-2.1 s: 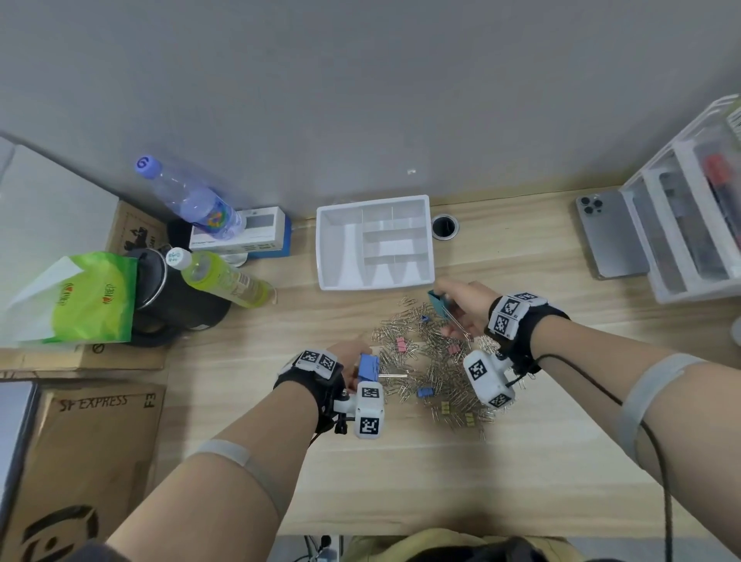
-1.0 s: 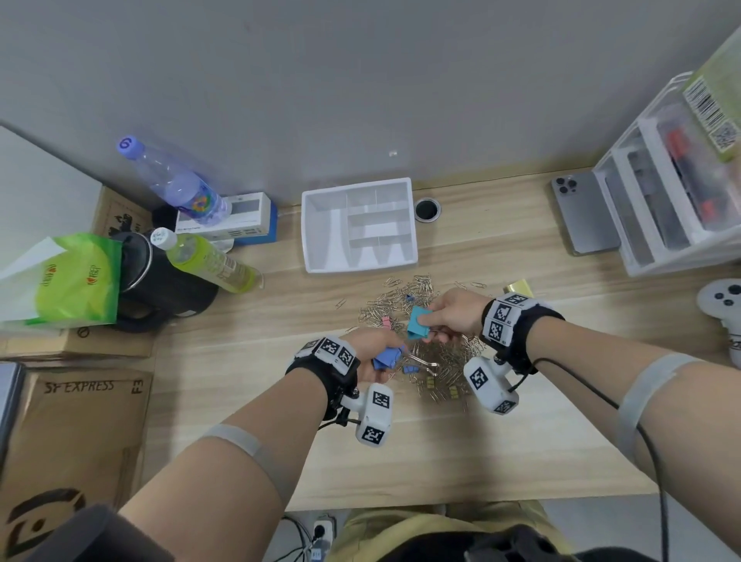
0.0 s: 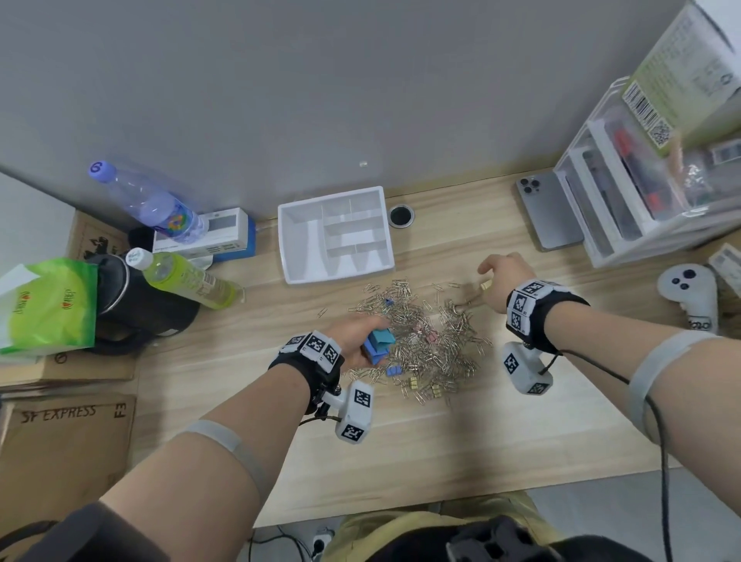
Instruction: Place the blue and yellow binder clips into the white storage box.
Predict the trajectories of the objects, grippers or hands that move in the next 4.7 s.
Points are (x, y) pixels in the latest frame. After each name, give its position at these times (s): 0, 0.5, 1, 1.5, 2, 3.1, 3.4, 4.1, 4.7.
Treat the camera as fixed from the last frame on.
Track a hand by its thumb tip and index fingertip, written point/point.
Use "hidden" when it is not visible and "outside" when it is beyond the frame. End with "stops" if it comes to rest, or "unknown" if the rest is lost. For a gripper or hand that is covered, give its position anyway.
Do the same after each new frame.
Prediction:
large blue binder clip: (374, 351) (360, 364) (356, 346) (330, 302) (330, 267) (334, 237) (335, 229) (335, 238) (346, 239)
large teal binder clip: (382, 338) (366, 348) (362, 331) (323, 288) (321, 256) (332, 248) (336, 237) (343, 243) (348, 245)
large yellow binder clip: (486, 284) (475, 289) (464, 293) (399, 251) (363, 232) (374, 236) stops
left hand: (390, 326)/(388, 332) (378, 341)/(371, 346) (376, 320)/(370, 325) (330, 274)/(331, 281) (324, 233)/(332, 241) (330, 229)/(332, 222) (323, 234)/(321, 220) (330, 239)/(324, 225) (331, 244)/(325, 228)
right hand: (489, 290)/(480, 276) (498, 303)/(481, 287) (459, 309)/(456, 294) (384, 224)/(384, 242) (360, 221)/(355, 224) (334, 201)/(333, 198) (333, 206)/(328, 205) (332, 219)/(323, 224) (365, 217)/(362, 199)

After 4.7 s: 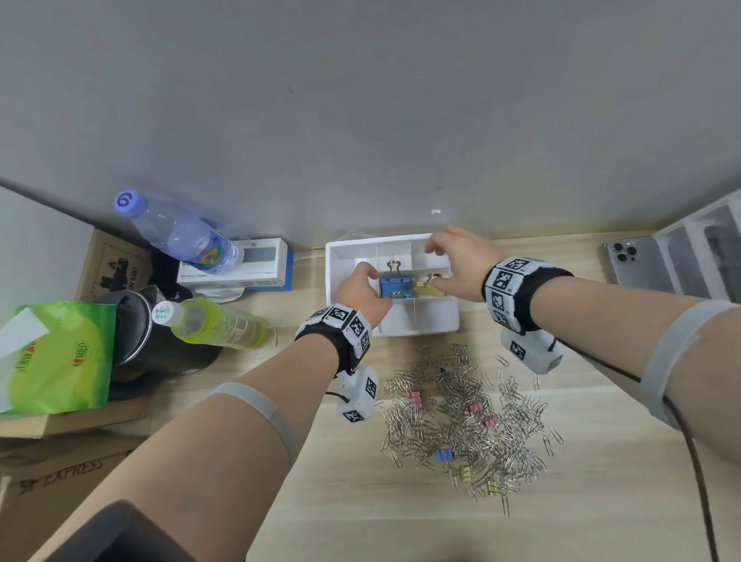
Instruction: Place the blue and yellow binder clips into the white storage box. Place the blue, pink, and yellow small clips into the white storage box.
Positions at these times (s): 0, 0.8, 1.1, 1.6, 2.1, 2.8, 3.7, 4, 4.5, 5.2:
small blue binder clip: (443, 455) (443, 455) (443, 455) (443, 455) (444, 453) (445, 448) (465, 401) (439, 369) (400, 323) (403, 333)
left hand: (385, 298)/(378, 277) (378, 354)/(372, 356) (414, 414)/(404, 415) (427, 471)/(423, 458) (456, 483)/(452, 473) (444, 463)/(448, 457) (455, 397)/(448, 394) (396, 368)/(393, 370) (373, 384)/(373, 394) (421, 403)/(409, 404)
right hand: (431, 276)/(429, 251) (467, 294)/(455, 295) (453, 373)/(449, 362) (442, 393)/(449, 394) (480, 410)/(486, 414) (481, 405)/(483, 414) (448, 390)/(451, 408) (456, 360)/(455, 356) (412, 331)/(390, 322) (485, 396)/(482, 394)

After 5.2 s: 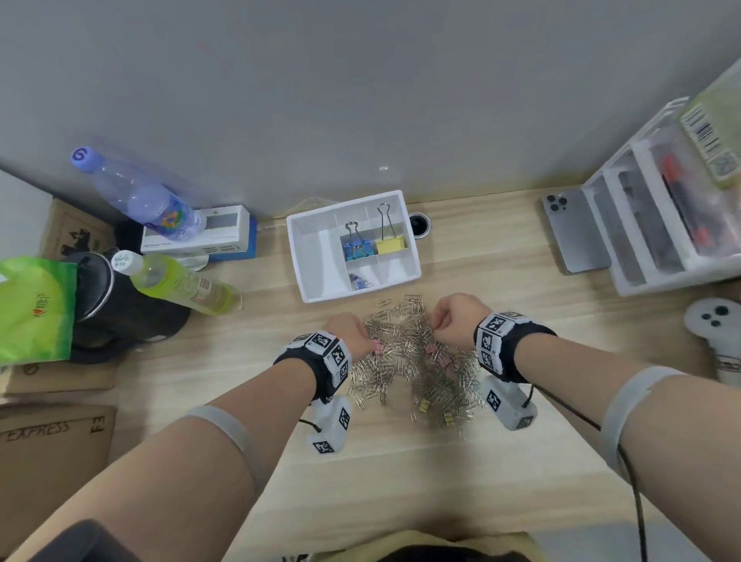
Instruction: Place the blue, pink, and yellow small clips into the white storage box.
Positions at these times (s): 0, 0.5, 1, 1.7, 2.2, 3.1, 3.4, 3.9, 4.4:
small pink binder clip: (379, 346) hidden hidden hidden hidden (395, 352) (405, 349) hidden hidden
small pink binder clip: (443, 360) (445, 360) hidden hidden hidden (429, 360) (420, 350) hidden hidden
small pink binder clip: (432, 349) (432, 349) (432, 349) (432, 349) (434, 346) (402, 355) (410, 351) hidden hidden
left hand: (379, 346)/(369, 348) (379, 340)/(366, 352) (375, 359)/(377, 364) (384, 358)/(387, 363) (432, 352)/(426, 335) (401, 341)/(398, 352) (411, 337)/(407, 341) (393, 334)/(409, 319) (353, 326)/(349, 331)
right hand: (437, 334)/(433, 331) (444, 368)/(453, 357) (443, 362)/(450, 356) (444, 356)/(449, 367) (456, 362)/(456, 358) (430, 350)/(429, 357) (420, 338)/(410, 349) (404, 311)/(399, 326) (397, 298)/(394, 288)

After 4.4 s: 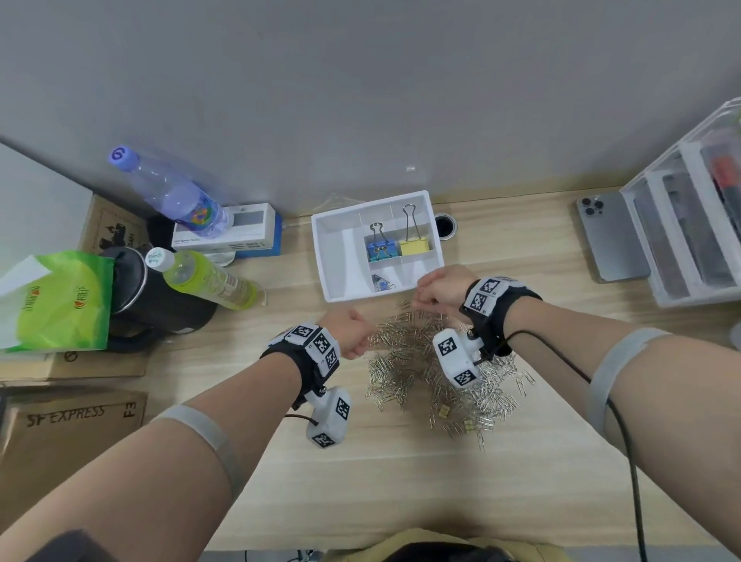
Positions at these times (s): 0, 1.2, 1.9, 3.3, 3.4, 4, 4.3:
small yellow binder clip: (469, 425) (469, 425) (456, 417) hidden hidden hidden hidden
left hand: (375, 328)/(370, 333) (416, 403)/(416, 402) (429, 400)/(432, 405) (358, 320)/(352, 329) (360, 319)/(350, 329) (361, 319)/(356, 329) (349, 321)/(342, 329)
right hand: (420, 301)/(416, 291) (459, 398)/(457, 388) (457, 414)/(455, 405) (374, 208)/(373, 203) (368, 210)/(366, 204) (364, 215)/(357, 209) (356, 224)/(348, 219)

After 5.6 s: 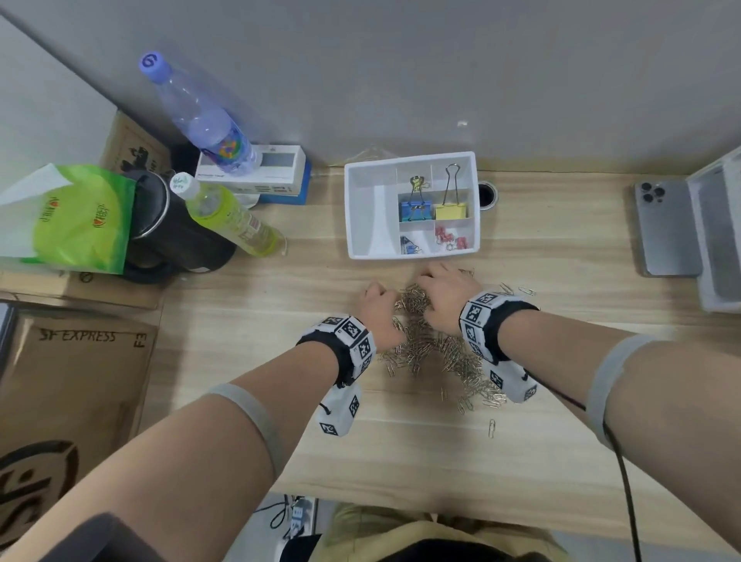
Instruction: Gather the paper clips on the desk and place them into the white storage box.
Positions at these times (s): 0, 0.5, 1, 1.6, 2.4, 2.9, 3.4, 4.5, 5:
pile of silver paper clips: (432, 342) (443, 352) (455, 355) (463, 360) (463, 365) (463, 366) (460, 367) (458, 365) (450, 359)
left hand: (400, 333)/(397, 297) (402, 322)/(400, 301) (432, 359)/(432, 320) (403, 365)/(400, 310) (403, 381)/(394, 318) (409, 379)/(402, 317) (406, 394)/(398, 351) (412, 423)/(401, 420) (422, 417)/(425, 410)
right hand: (432, 311)/(415, 286) (442, 308)/(439, 301) (452, 337)/(441, 305) (497, 326)/(502, 294) (516, 363)/(513, 318) (513, 362)/(521, 321) (515, 378)/(504, 351) (481, 412)/(477, 435) (463, 380)/(458, 390)

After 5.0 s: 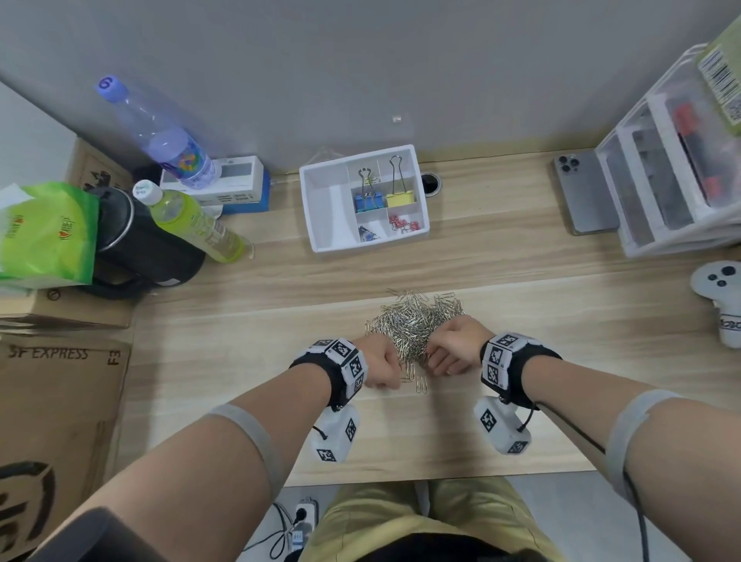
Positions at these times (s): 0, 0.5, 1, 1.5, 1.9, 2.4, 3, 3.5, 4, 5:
white compartment storage box: (364, 198) (364, 198) (364, 198) (364, 198) (324, 247) (313, 322) (316, 330) (330, 327) stops
pile of silver paper clips: (415, 327) (410, 330) (410, 330) (410, 330) (410, 330) (410, 330) (401, 333) (404, 337) (414, 341) (409, 352)
left hand: (396, 385)/(399, 380) (394, 388)/(404, 383) (362, 325)/(365, 330) (298, 292)/(301, 296) (274, 265)/(272, 258) (258, 333)/(258, 330) (267, 346)/(268, 351) (280, 353)/(282, 352) (288, 351)/(288, 348) (287, 350)/(286, 354)
right hand: (430, 347)/(427, 357) (415, 373)/(403, 378) (393, 287)/(389, 282) (373, 255)/(377, 249) (354, 284)/(359, 282) (368, 319)/(354, 307) (430, 369)/(411, 294) (410, 361)/(394, 301) (421, 337)/(407, 321) (389, 340)/(380, 335)

